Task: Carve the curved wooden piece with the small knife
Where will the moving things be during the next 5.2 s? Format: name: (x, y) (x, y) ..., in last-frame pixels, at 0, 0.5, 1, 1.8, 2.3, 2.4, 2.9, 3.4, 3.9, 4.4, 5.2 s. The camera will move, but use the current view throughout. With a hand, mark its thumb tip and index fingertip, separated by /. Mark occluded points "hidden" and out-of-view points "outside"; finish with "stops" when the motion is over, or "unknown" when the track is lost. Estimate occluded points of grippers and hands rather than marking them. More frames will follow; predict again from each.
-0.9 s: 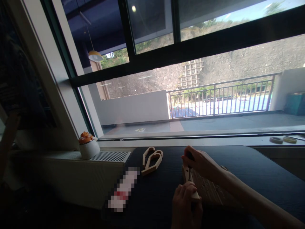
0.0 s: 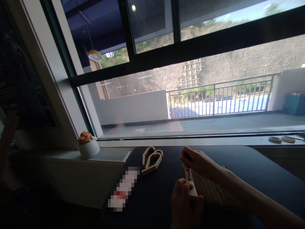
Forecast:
right hand: (181, 158)/(184, 159) (181, 158)/(183, 158) (180, 157)/(183, 158) (186, 154)/(182, 153) (184, 156)/(181, 152) (184, 155)/(183, 155) (183, 155)/(177, 150) (184, 154)/(178, 150) (186, 153)/(183, 156) (182, 153)/(180, 155) (188, 154)/(184, 151)

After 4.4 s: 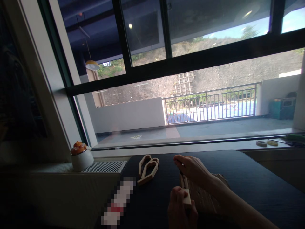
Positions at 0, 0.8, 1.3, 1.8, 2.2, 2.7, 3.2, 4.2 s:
right hand: (176, 160)/(175, 163) (182, 161)/(178, 158) (182, 161)/(180, 161) (178, 161)/(180, 166) (180, 164)/(179, 162) (179, 161)/(179, 163) (181, 163)/(179, 161) (182, 163)/(179, 162)

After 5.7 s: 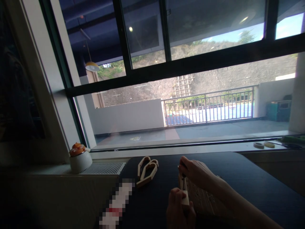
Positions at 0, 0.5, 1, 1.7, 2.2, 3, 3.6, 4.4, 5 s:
right hand: (180, 165)/(182, 167) (178, 167)/(174, 167) (177, 166)/(175, 167) (180, 167)/(178, 167) (181, 166)/(182, 167) (181, 167)/(177, 159) (181, 167)/(176, 160) (182, 168)/(183, 169) (181, 168)/(180, 168)

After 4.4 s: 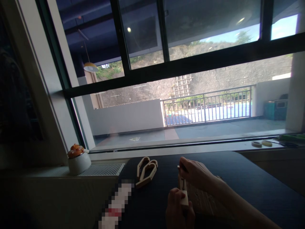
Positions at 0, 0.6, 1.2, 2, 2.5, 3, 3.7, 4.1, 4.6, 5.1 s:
right hand: (181, 168)/(182, 169) (180, 168)/(179, 168) (182, 168)/(183, 167) (180, 166)/(176, 161) (178, 167)/(178, 168) (181, 164)/(182, 166) (180, 164)/(178, 165) stops

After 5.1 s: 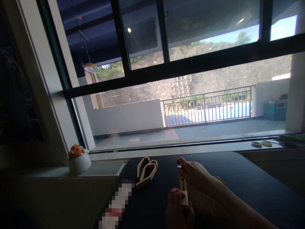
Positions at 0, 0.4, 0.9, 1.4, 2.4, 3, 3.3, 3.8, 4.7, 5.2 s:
right hand: (181, 167)/(178, 164) (180, 169)/(175, 166) (180, 167)/(175, 162) (181, 166)/(176, 162) (178, 166)/(175, 163) (179, 166)/(173, 160) (177, 167)/(172, 158) (179, 165)/(174, 160) (177, 165)/(172, 160) (179, 165)/(175, 162)

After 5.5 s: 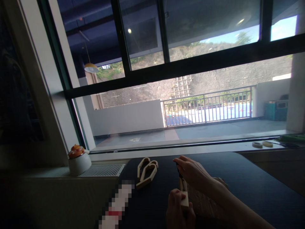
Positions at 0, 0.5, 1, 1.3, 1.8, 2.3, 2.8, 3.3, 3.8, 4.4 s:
small dark-handled knife: (180, 173) (181, 171) (180, 175) (181, 173) (181, 173) (182, 172) (180, 171) (184, 169) (183, 170) (189, 174)
left hand: (185, 203)/(187, 198) (186, 203)/(187, 198) (186, 203)/(187, 198) (185, 203)/(187, 198) (186, 203)/(187, 199) (185, 202)/(187, 198) (186, 203)/(187, 198) (186, 208)/(187, 198) (188, 189)/(187, 194) unknown
right hand: (179, 164)/(172, 161) (178, 167)/(178, 168) (176, 167)/(172, 165) (178, 162)/(177, 166) (179, 167)/(172, 161) (181, 167)/(174, 161) (176, 169)/(177, 169) (181, 166)/(182, 166) (181, 167)/(181, 165) (187, 176)/(187, 172)

